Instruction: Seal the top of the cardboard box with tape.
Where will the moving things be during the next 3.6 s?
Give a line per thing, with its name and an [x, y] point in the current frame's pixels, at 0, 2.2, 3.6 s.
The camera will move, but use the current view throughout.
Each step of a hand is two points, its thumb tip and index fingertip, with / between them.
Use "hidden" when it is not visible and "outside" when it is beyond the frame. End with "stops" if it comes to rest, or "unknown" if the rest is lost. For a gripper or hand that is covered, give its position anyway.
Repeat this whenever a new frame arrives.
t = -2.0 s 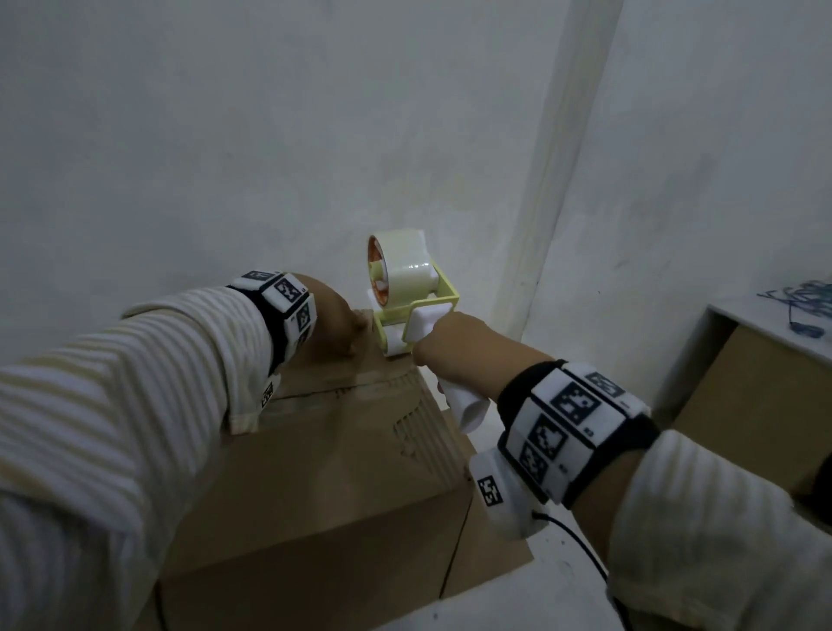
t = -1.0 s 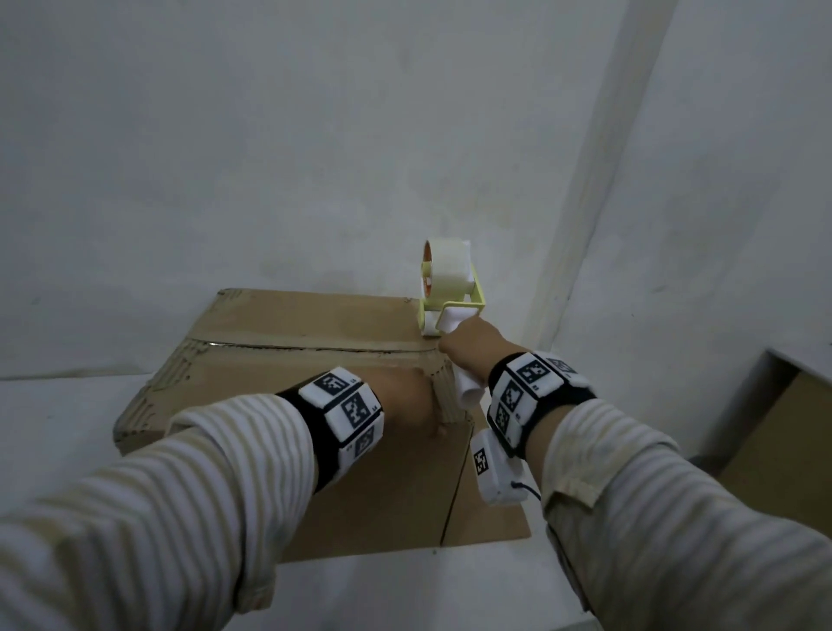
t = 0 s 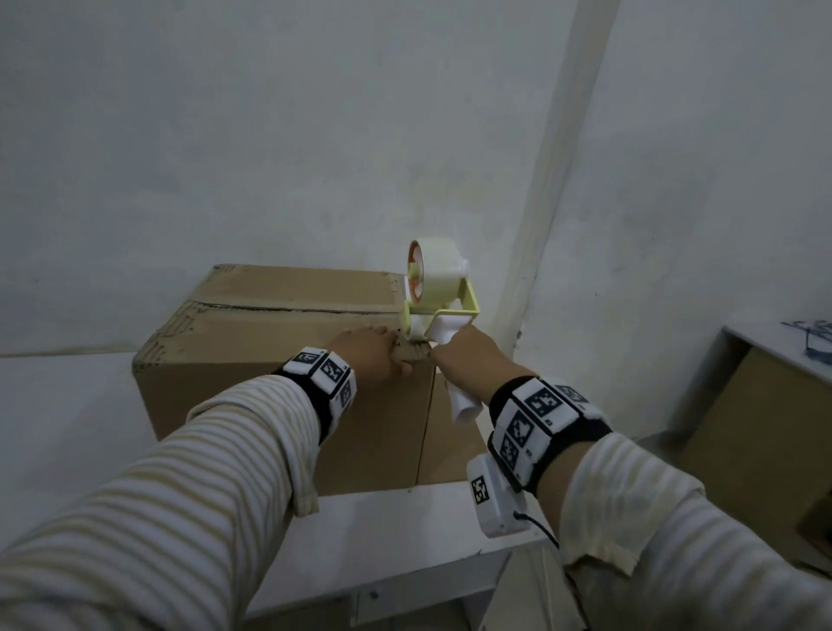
yellow and white tape dispenser: [439, 312] [456, 358] [244, 202]
left hand: [411, 366]/[398, 335] [412, 360]/[419, 353] [232, 243]/[235, 250]
right hand: [434, 358]/[441, 358] [457, 410]/[463, 404] [235, 256]/[247, 254]

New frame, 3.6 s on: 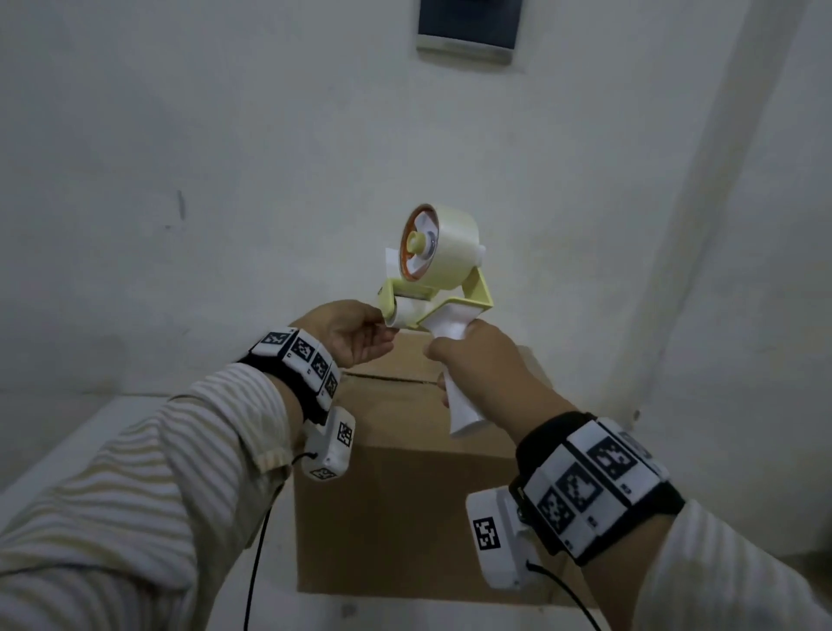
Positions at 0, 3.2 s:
yellow and white tape dispenser: [437, 293] [317, 336]
left hand: [389, 320]/[395, 329] [334, 345]/[346, 347]
right hand: [420, 346]/[434, 345] [308, 378]/[301, 380]

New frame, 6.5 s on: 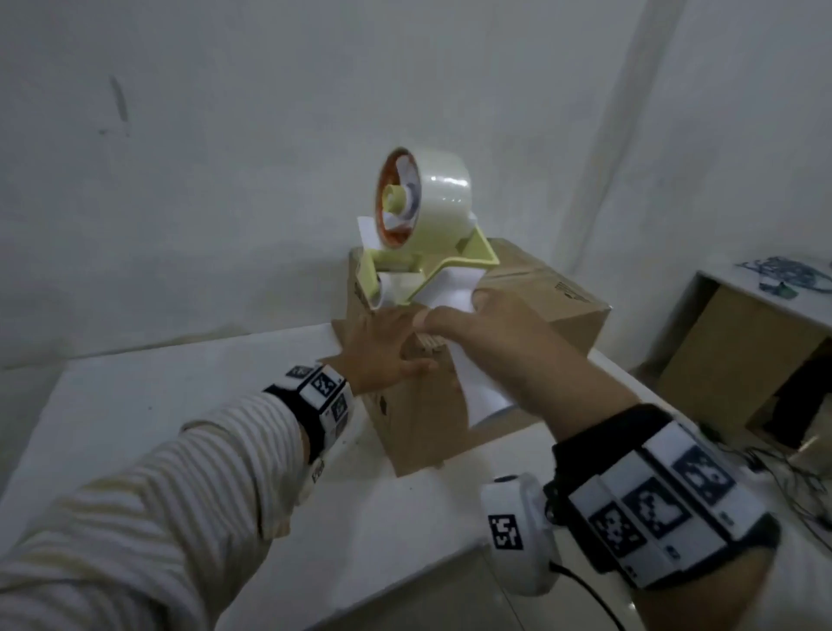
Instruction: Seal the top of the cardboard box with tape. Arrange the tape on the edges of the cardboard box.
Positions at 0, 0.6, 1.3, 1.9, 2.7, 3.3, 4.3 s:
yellow and white tape dispenser: [426, 263] [273, 389] [272, 376] stops
left hand: [443, 359]/[423, 338] [240, 453]/[226, 444] [252, 434]/[214, 414] [346, 288]/[335, 280] [414, 297]/[390, 285] [397, 275]/[365, 261] [490, 312]/[462, 313]
right hand: [415, 318]/[435, 331] [275, 436]/[290, 421] [276, 427]/[290, 398] [375, 283]/[362, 279] [425, 358]/[410, 305] [423, 360]/[408, 311] [533, 289]/[536, 284]

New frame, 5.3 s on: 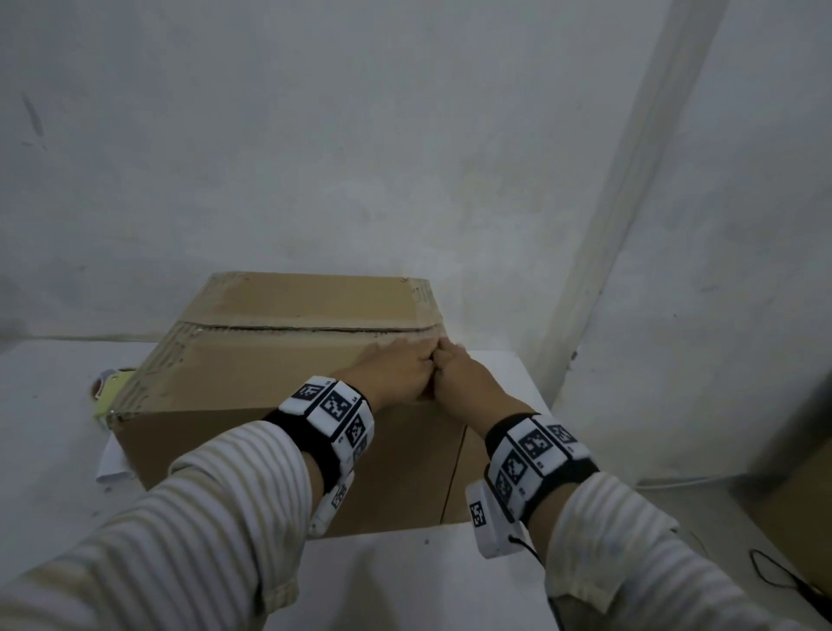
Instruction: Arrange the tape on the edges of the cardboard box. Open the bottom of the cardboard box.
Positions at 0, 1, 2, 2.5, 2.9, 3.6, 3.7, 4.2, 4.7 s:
brown cardboard box: [296, 397] [296, 397] [296, 397] [296, 397] [296, 397] [319, 404] [320, 401] [329, 386] [332, 351]
left hand: [433, 357]/[445, 339] [437, 359]/[430, 341] [433, 366]/[429, 341] [407, 364]/[417, 369] [274, 377]/[282, 363] [141, 358]/[143, 337] [135, 330]/[139, 315] [176, 257]/[138, 222] [205, 327]/[167, 280]
right hand: [437, 372]/[427, 349] [445, 340]/[440, 352] unknown

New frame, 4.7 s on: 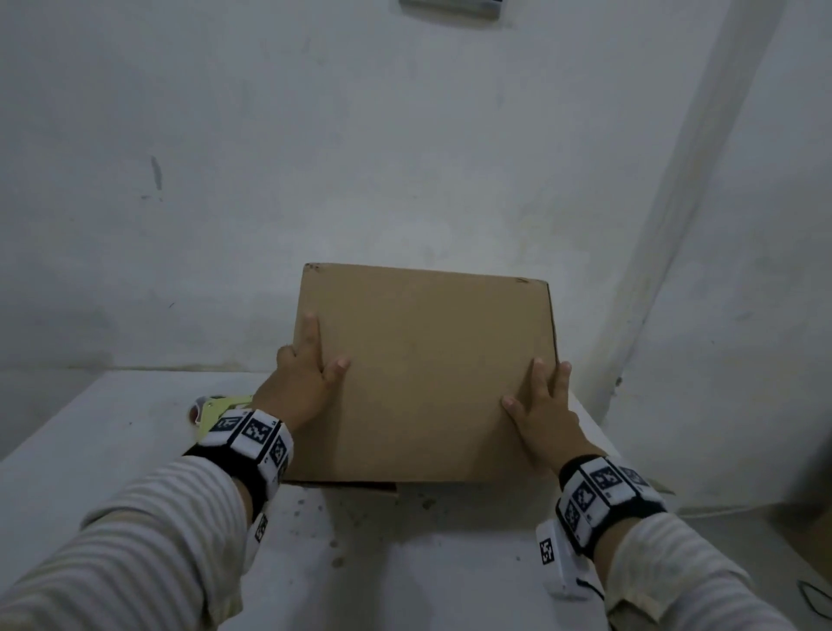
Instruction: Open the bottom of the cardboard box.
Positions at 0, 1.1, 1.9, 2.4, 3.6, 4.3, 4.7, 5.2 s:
brown cardboard box: [422, 377] [433, 390] [433, 393] [431, 394] [441, 391] stops
left hand: [345, 356]/[308, 315] [339, 370]/[306, 345] [320, 389]/[308, 361] [252, 404]/[271, 411] [318, 364]/[262, 334] [328, 358]/[324, 346] [323, 361]/[311, 343] [326, 356]/[320, 341]
right hand: [506, 396]/[540, 359] [418, 364]/[431, 348] [365, 368]/[377, 344] [368, 368]/[379, 344] [377, 372]/[386, 346] [443, 395]/[466, 378] [444, 437]/[466, 446] [490, 456]/[499, 477]

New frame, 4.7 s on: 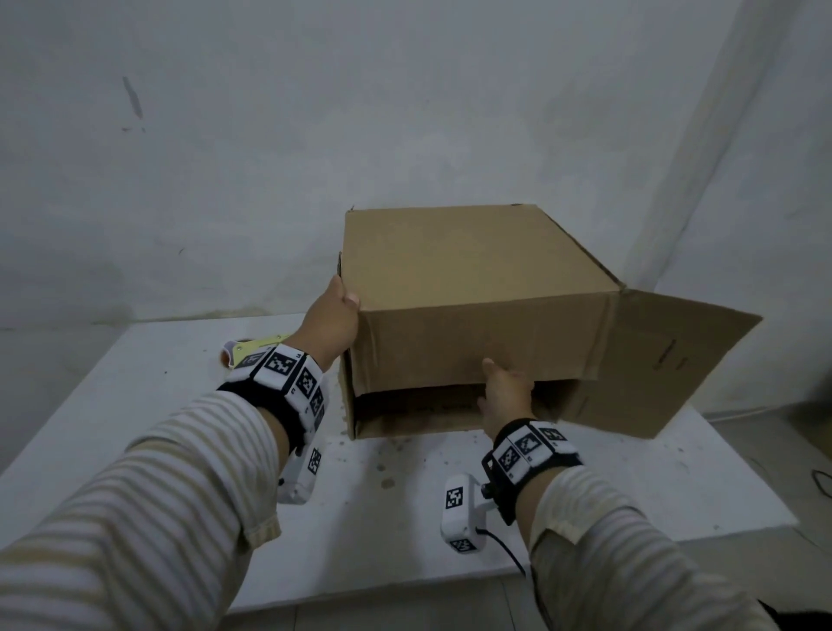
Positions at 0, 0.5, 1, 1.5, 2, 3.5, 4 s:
left hand: [352, 293]/[336, 275] [355, 287]/[346, 272] [354, 289]/[351, 276] [346, 289]/[353, 261] [342, 273]/[329, 263] [374, 320]/[353, 279] [356, 323]/[355, 266]
right hand: [485, 361]/[506, 368] [534, 376]/[542, 396] [588, 306]/[574, 312] [504, 259]/[536, 235] [484, 285]/[490, 268] [593, 313]/[603, 262] [602, 301]/[610, 255]

